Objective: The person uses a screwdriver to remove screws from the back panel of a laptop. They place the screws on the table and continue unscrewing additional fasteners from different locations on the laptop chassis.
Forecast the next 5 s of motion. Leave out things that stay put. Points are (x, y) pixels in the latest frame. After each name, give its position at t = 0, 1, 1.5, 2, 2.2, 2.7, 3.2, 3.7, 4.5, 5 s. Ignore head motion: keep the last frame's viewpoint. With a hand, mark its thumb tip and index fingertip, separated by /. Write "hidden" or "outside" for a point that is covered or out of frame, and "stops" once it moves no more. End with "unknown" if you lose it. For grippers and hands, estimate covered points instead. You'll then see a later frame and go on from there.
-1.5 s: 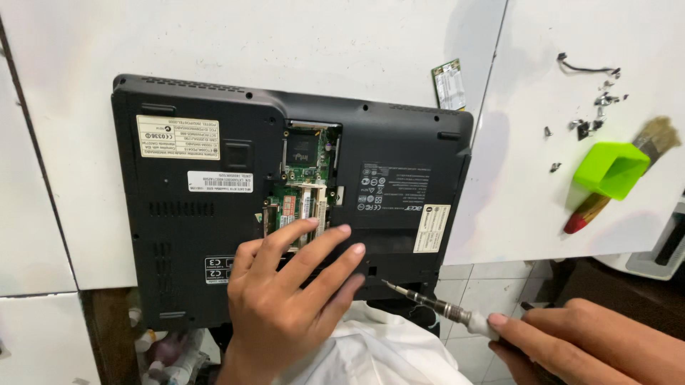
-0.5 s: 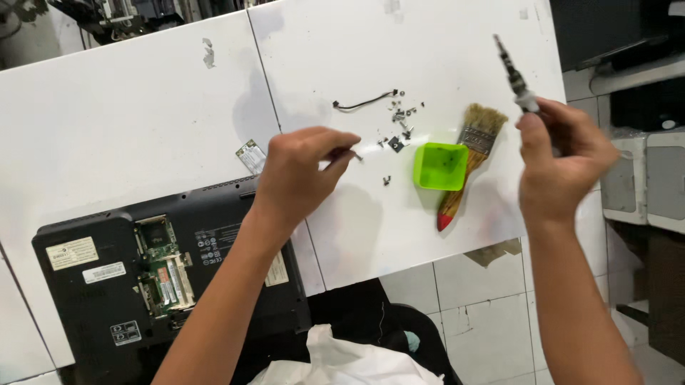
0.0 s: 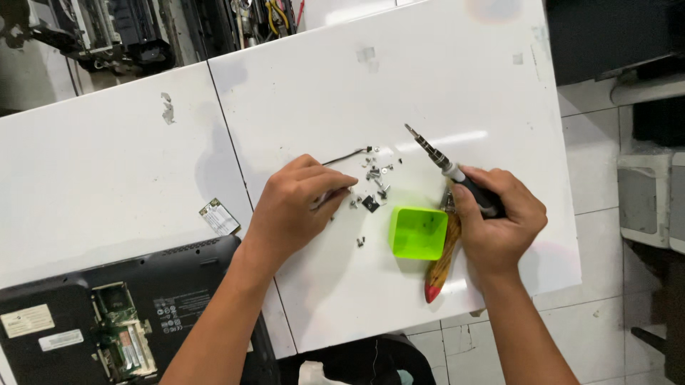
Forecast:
black and grey precision screwdriver: (455, 173) (450, 176) (455, 152) (461, 138) (464, 137) (463, 143) (465, 137) (460, 155) (451, 166) (450, 169)
left hand: (346, 193)/(354, 183) (349, 187)/(358, 183) (354, 186)/(362, 181) (348, 196)/(359, 183) (350, 195)/(366, 184) (347, 198)/(365, 188) (350, 196)/(364, 185) (306, 170)/(313, 156) (345, 213)/(354, 194) (346, 181)/(350, 168)
right hand: (450, 179)/(465, 172) (454, 186)/(462, 175) (464, 169)/(465, 155) (469, 148)/(472, 140) (471, 148)/(475, 140) (458, 150)/(473, 141) (463, 148)/(477, 139) (457, 166)/(474, 158) (446, 176)/(460, 166) (446, 177)/(460, 167)

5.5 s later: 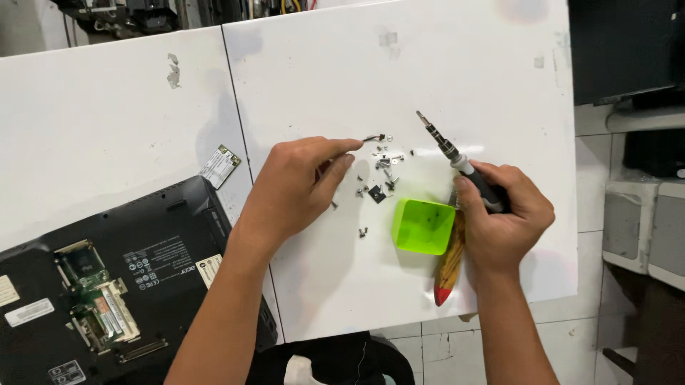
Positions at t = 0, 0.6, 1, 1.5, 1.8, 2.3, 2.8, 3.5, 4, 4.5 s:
black and grey precision screwdriver: (462, 165) (462, 166) (464, 165) (463, 166) (460, 165) (459, 167) (458, 164) (469, 163) (486, 159) outside
left hand: (345, 159)/(356, 149) (350, 180)/(359, 175) (349, 176)/(354, 174) (349, 159)/(353, 147) (364, 151)/(385, 145) (374, 138)/(392, 133) (393, 147)/(392, 140) (410, 143)/(415, 140) (222, 306)/(181, 287) outside
right hand: (453, 172)/(470, 165) (453, 173)/(471, 165) (455, 172)/(473, 164) (455, 172)/(472, 166) (452, 171)/(470, 165) (450, 173)/(468, 165) (449, 171)/(467, 164) (462, 169)/(476, 162) (476, 169)/(496, 162) outside

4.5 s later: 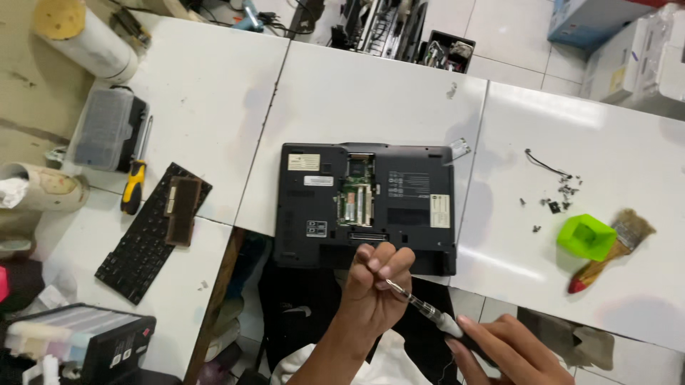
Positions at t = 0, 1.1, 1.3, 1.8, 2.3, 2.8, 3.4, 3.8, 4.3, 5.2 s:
black and grey precision screwdriver: (448, 325) (410, 357) (405, 362) (415, 346) (534, 321) (610, 225) (608, 234) (609, 234) (610, 234) (561, 303)
left hand: (360, 274)/(366, 255) (328, 330)/(324, 309) (334, 333)/(328, 312) (364, 315)/(360, 298) (420, 266)/(416, 250) (527, 187)/(542, 180) (546, 209)/(551, 201) (550, 207)/(547, 203) (547, 198)/(551, 195) (517, 270)/(516, 256)
right hand: (450, 340)/(458, 311) (416, 373)/(415, 341) (409, 373)/(411, 352) (411, 360)/(420, 334) (522, 328)/(546, 316) (602, 232)/(619, 226) (604, 240)/(615, 234) (607, 239)/(616, 235) (607, 239)/(616, 235) (557, 314)/(576, 301)

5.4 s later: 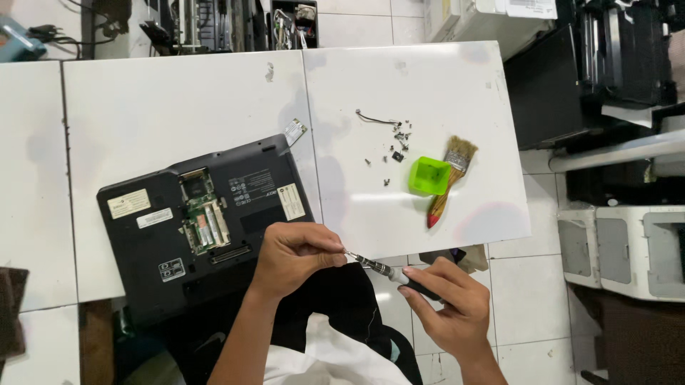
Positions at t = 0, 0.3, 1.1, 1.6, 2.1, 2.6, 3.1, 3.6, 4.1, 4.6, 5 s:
black and grey precision screwdriver: (398, 276) (358, 307) (296, 337) (292, 322) (269, 318) (308, 320) (287, 308) (298, 295) (260, 223) (206, 198) (205, 194)
tiny metal screw: (346, 251) (302, 288) (210, 350) (178, 329) (188, 317) (217, 306) (228, 295) (222, 285) (204, 215) (168, 209) (168, 206)
left hand: (345, 262)/(340, 251) (303, 297)/(299, 287) (214, 358)/(207, 351) (177, 338)/(181, 326) (184, 316)/(192, 314) (209, 304)/(227, 303) (225, 294)/(232, 290) (222, 288)/(237, 281) (153, 226)/(137, 208) (175, 217)/(166, 193) (182, 216)/(137, 182)
right hand: (401, 288)/(408, 268) (363, 318)/(365, 301) (316, 338)/(315, 328) (303, 320)/(304, 312) (280, 325)/(279, 313) (321, 334)/(313, 326) (295, 319)/(293, 298) (305, 304)/(310, 290) (270, 229)/(269, 217) (217, 204)/(211, 193) (216, 200)/(210, 189)

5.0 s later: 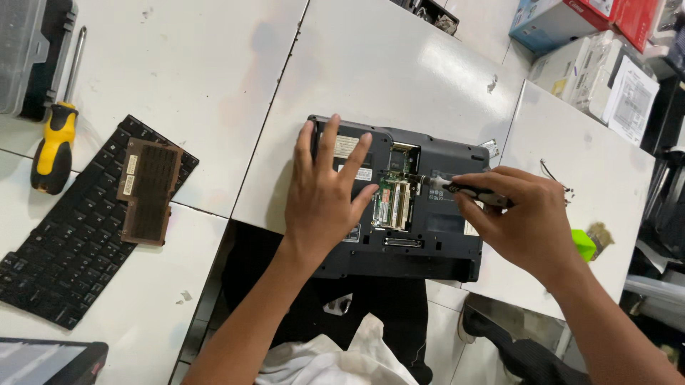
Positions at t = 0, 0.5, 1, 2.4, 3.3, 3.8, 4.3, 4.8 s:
black and grey precision screwdriver: (444, 185) (447, 184) (437, 179) (471, 205) (463, 221) (435, 266) (455, 267) (455, 262)
tiny metal screw: (389, 174) (389, 174) (387, 174) (398, 193) (355, 184) (390, 220) (419, 250) (443, 275)
left hand: (376, 186)/(368, 135) (370, 187)/(350, 125) (369, 187)/(352, 139) (393, 197)/(390, 188) (354, 197)/(353, 187) (448, 325)/(457, 332) (466, 326)/(491, 325) (456, 287)/(452, 282)
right hand: (457, 197)/(454, 184) (457, 199)/(453, 184) (447, 191)/(441, 175) (493, 226)/(487, 205) (485, 242)/(495, 217) (433, 303)/(417, 297) (441, 306)/(436, 314) (442, 283)/(430, 272)

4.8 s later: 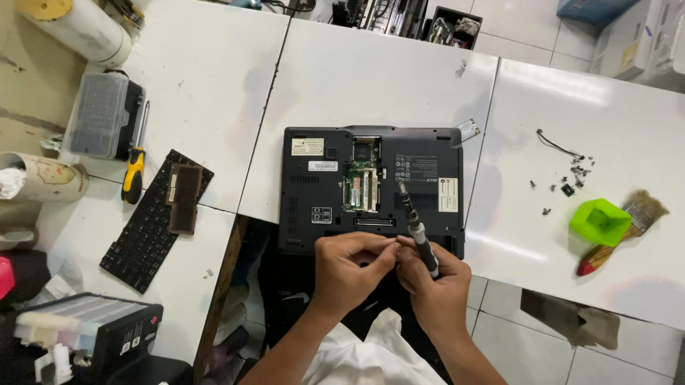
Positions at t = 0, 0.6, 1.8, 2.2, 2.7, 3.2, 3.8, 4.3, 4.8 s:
black and grey precision screwdriver: (417, 232) (423, 273) (430, 256) (420, 219) (402, 163) (379, 156) (375, 151) (380, 162) (357, 148)
tiny metal screw: (397, 241) (358, 243) (348, 230) (346, 207) (353, 164) (343, 158) (344, 156) (352, 163) hidden
left hand: (397, 246)/(396, 242) (358, 244)/(362, 241) (347, 231)/(344, 227) (347, 211)/(342, 204) (325, 165)/(332, 151) stops
right hand: (405, 252)/(395, 243) (445, 282)/(444, 262) (475, 257)/(469, 248) (455, 206)/(442, 207) (419, 154)/(425, 157) (394, 153)/(398, 150) (395, 151)/(381, 154) (382, 178)/(388, 153) (363, 159)/(358, 139)

